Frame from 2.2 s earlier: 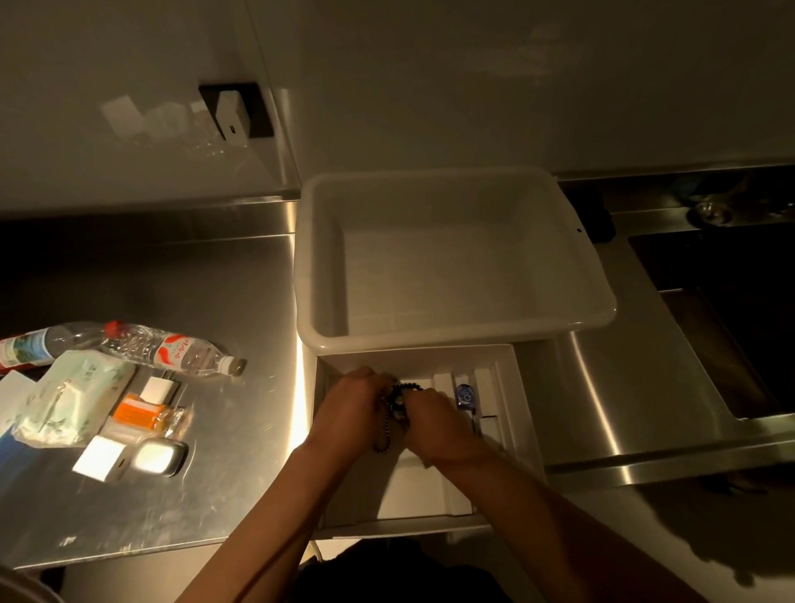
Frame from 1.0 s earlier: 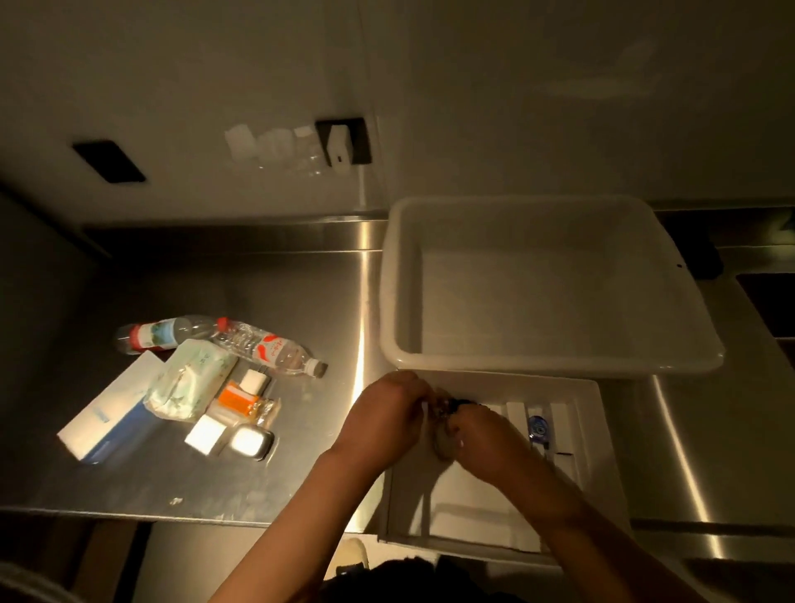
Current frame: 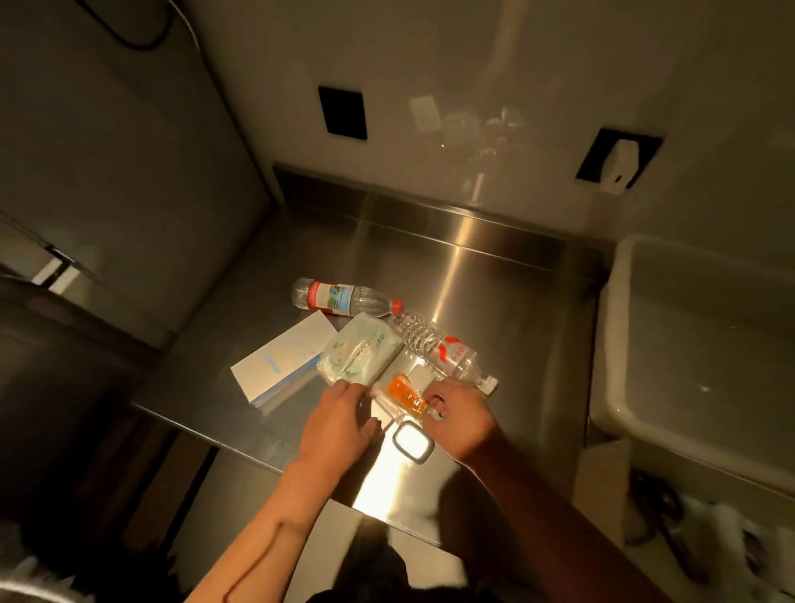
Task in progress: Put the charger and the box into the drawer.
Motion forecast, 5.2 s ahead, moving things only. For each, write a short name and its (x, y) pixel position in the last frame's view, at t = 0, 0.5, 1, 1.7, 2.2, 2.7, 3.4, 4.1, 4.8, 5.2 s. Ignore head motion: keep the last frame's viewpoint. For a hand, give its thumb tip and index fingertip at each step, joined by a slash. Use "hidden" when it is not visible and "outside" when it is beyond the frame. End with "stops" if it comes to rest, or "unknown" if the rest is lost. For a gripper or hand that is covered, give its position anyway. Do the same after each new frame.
small white charger: (421, 375) (412, 379) (418, 391) (520, 366) (752, 494) (693, 575) (677, 569) (674, 576) stops
white square charger block: (378, 415) (382, 415) (378, 419) (480, 379) (730, 526) hidden hidden hidden (642, 565) (642, 565)
left hand: (378, 420)/(372, 394) (390, 422)/(377, 401) (377, 438)/(375, 401) (485, 404)/(483, 352) (749, 562)/(747, 510) (668, 576)/(682, 551) (678, 577)/(673, 550) (672, 569)/(662, 545) (653, 503)/(667, 486) (454, 424)/(460, 410)
right hand: (432, 416)/(425, 404) (402, 391)/(411, 378) (409, 391)/(426, 397) (509, 380)/(524, 340) (739, 508)/(764, 480) (704, 598)/(696, 549) (688, 581)/(685, 553) (692, 598)/(683, 559) (657, 506)/(662, 478) (511, 457)/(509, 425)

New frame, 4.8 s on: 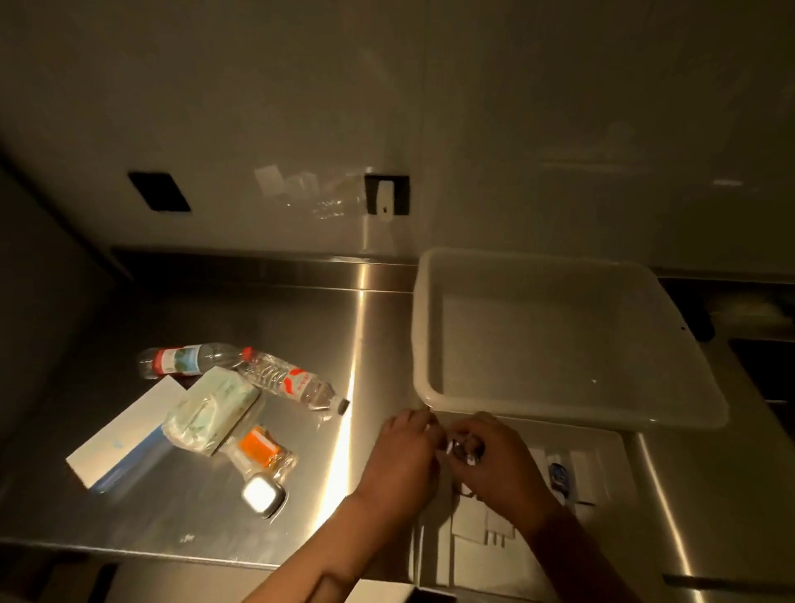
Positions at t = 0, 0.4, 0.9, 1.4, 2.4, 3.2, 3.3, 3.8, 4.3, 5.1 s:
orange packet: (262, 449) (262, 449) (262, 449) (264, 443) (369, 389) (529, 520) (534, 524) (525, 550) (510, 567) (504, 571)
small white wrapped packet: (238, 459) (238, 459) (238, 459) (260, 441) (310, 399) hidden hidden hidden hidden (464, 569)
left hand: (432, 455)/(447, 439) (277, 441)/(283, 428) (207, 463)/(230, 441) (227, 458)/(233, 454) (298, 412)/(296, 393) (466, 514)/(474, 495) (472, 527)/(477, 508) (472, 522)/(476, 505) (466, 504)/(482, 486) (440, 488)/(464, 465)
right hand: (444, 459)/(443, 434) (318, 454)/(317, 427) (247, 466)/(256, 446) (242, 452)/(270, 438) (360, 404)/(370, 384) (535, 544)/(533, 514) (539, 546)/(537, 516) (530, 575)/(530, 533) (521, 560)/(514, 531) (500, 504)/(489, 489)

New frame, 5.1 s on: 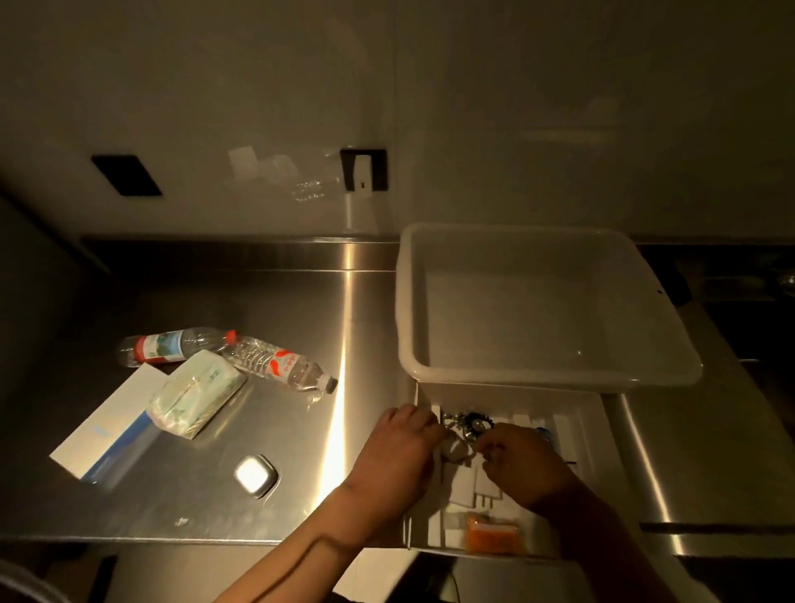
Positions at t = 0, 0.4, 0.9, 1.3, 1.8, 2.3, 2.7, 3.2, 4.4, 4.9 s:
silver earbud case: (256, 475) (256, 475) (256, 475) (256, 475) (256, 475) (256, 475) (256, 475) (249, 473) (508, 456) (494, 429)
left hand: (427, 454)/(449, 431) (330, 424)/(340, 397) (182, 410)/(179, 381) (137, 399)/(128, 370) (169, 356)/(175, 330) (147, 377)/(153, 345) (130, 429)/(116, 398) (196, 442)/(204, 422) (438, 454)/(456, 430) (428, 443)/(448, 419)
right hand: (486, 466)/(475, 453) (387, 412)/(374, 395) (281, 406)/(273, 389) (264, 391)/(262, 358) (269, 369)/(280, 339) (242, 380)/(243, 354) (210, 428)/(218, 405) (239, 480)/(246, 452) (500, 469)/(507, 448) (490, 450)/(496, 426)

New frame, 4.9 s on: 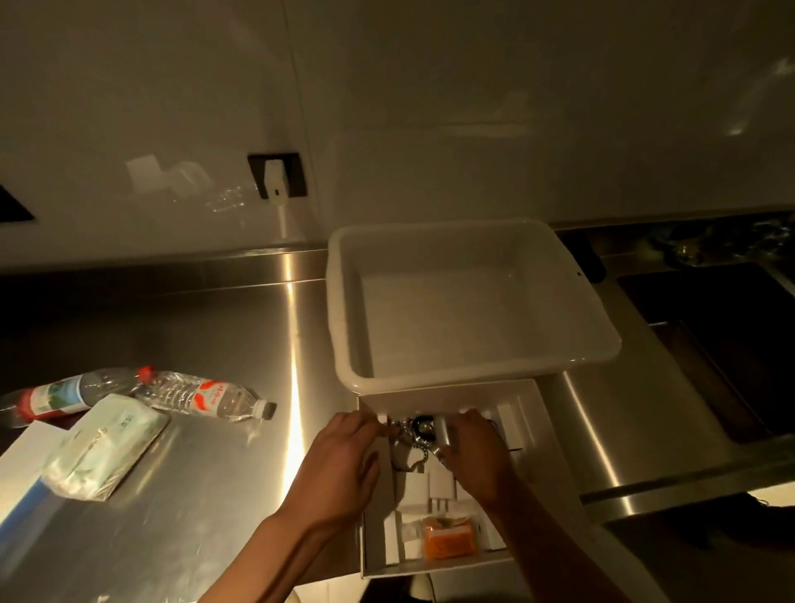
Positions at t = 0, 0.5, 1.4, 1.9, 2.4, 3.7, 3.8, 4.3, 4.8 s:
silver earbud case: (441, 431) (404, 438) hidden hidden hidden hidden hidden hidden hidden
white and blue Anker box: (25, 470) (25, 470) (6, 482) (7, 495) outside (431, 394) (449, 408) (447, 428) (441, 427)
pale green tissue pack: (106, 446) (106, 446) (91, 458) (107, 480) (100, 475) (465, 476) (475, 488) (447, 498) (415, 498)
left hand: (372, 461)/(390, 432) (211, 456)/(222, 422) outside outside outside (412, 437)/(410, 370) (435, 454)/(430, 383) (422, 463)/(427, 400) (393, 447)/(406, 421)
right hand: (439, 452)/(443, 426) (304, 403)/(291, 404) (91, 473)/(38, 420) (77, 495)/(68, 452) (85, 493)/(68, 453) (464, 506)/(468, 437) (464, 522)/(474, 454) (437, 526)/(446, 460) (416, 529)/(412, 454)

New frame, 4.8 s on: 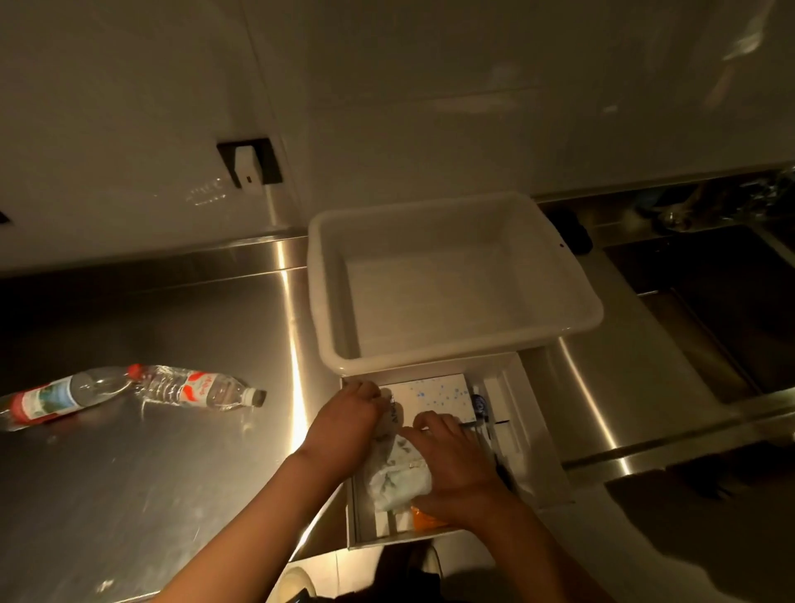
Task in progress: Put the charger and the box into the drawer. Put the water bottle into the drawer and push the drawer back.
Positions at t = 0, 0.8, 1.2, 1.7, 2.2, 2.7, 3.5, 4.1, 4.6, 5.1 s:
red-capped water bottle: (65, 397) (65, 397) (65, 397) (65, 397) (72, 394) (79, 404) (106, 361) (311, 334) (385, 356) (430, 386)
white-capped water bottle: (199, 389) (199, 389) (199, 389) (199, 389) (186, 389) (203, 390) (228, 350) (400, 370) (434, 436) (421, 451)
left hand: (379, 425)/(391, 399) (275, 419)/(291, 387) (150, 428)/(159, 402) (46, 422)/(48, 398) (63, 417)/(56, 383) (61, 429)/(61, 397) (86, 395)/(70, 346) (297, 365)/(295, 320) (375, 388)/(374, 335) (421, 407)/(423, 356)
right hand: (403, 501)/(398, 430) (328, 458)/(322, 377) (203, 451)/(204, 374) (142, 433)/(149, 376) (158, 414)/(168, 362) (176, 404)/(181, 367) (198, 376)/(199, 327) (395, 393)/(400, 334) (418, 458)/(406, 400) (422, 467)/(407, 414)

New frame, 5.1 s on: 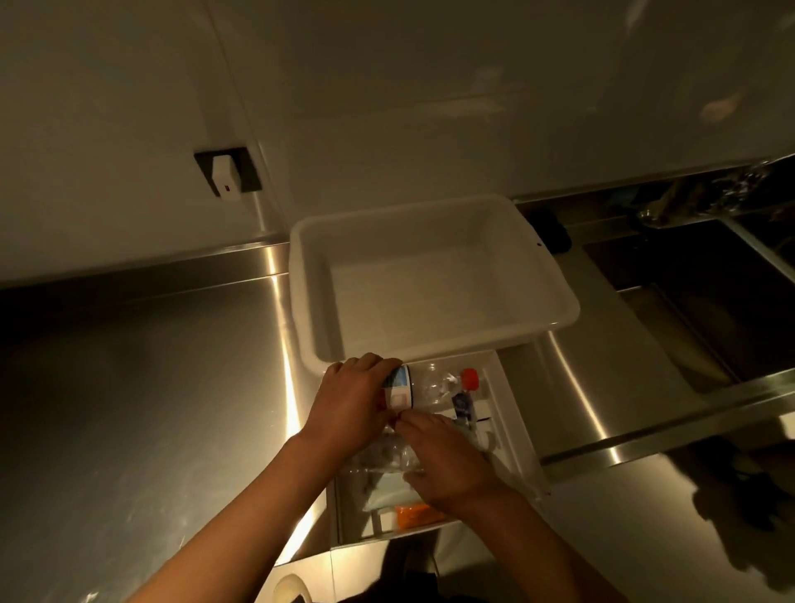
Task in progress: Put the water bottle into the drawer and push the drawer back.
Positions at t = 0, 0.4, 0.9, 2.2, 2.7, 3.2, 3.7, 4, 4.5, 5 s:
white drawer tray: (429, 448) (429, 448) (429, 448) (429, 448) (429, 448) (429, 448) (429, 448) (429, 448) (413, 456) (407, 379)
red-capped water bottle: (410, 387) (412, 391) (403, 395) (397, 406) stops
white-capped water bottle: (404, 451) (424, 441) (414, 450) (433, 447) stops
left hand: (400, 407)/(401, 358) (393, 410)/(394, 378) (369, 407)/(367, 386) (331, 558)/(335, 526) (392, 572)/(393, 525) (397, 559)/(395, 520) (395, 569)/(396, 542) (407, 579)/(405, 554) outside/(408, 592) (391, 545)/(394, 529)
right hand: (403, 467)/(387, 415) (435, 438)/(426, 414) (421, 437)/(412, 424) (433, 561)/(428, 505) (498, 549)/(485, 508) (509, 526)/(494, 506) (501, 539)/(491, 516) (504, 550)/(502, 530) (518, 553)/(523, 539) (536, 472)/(540, 470)

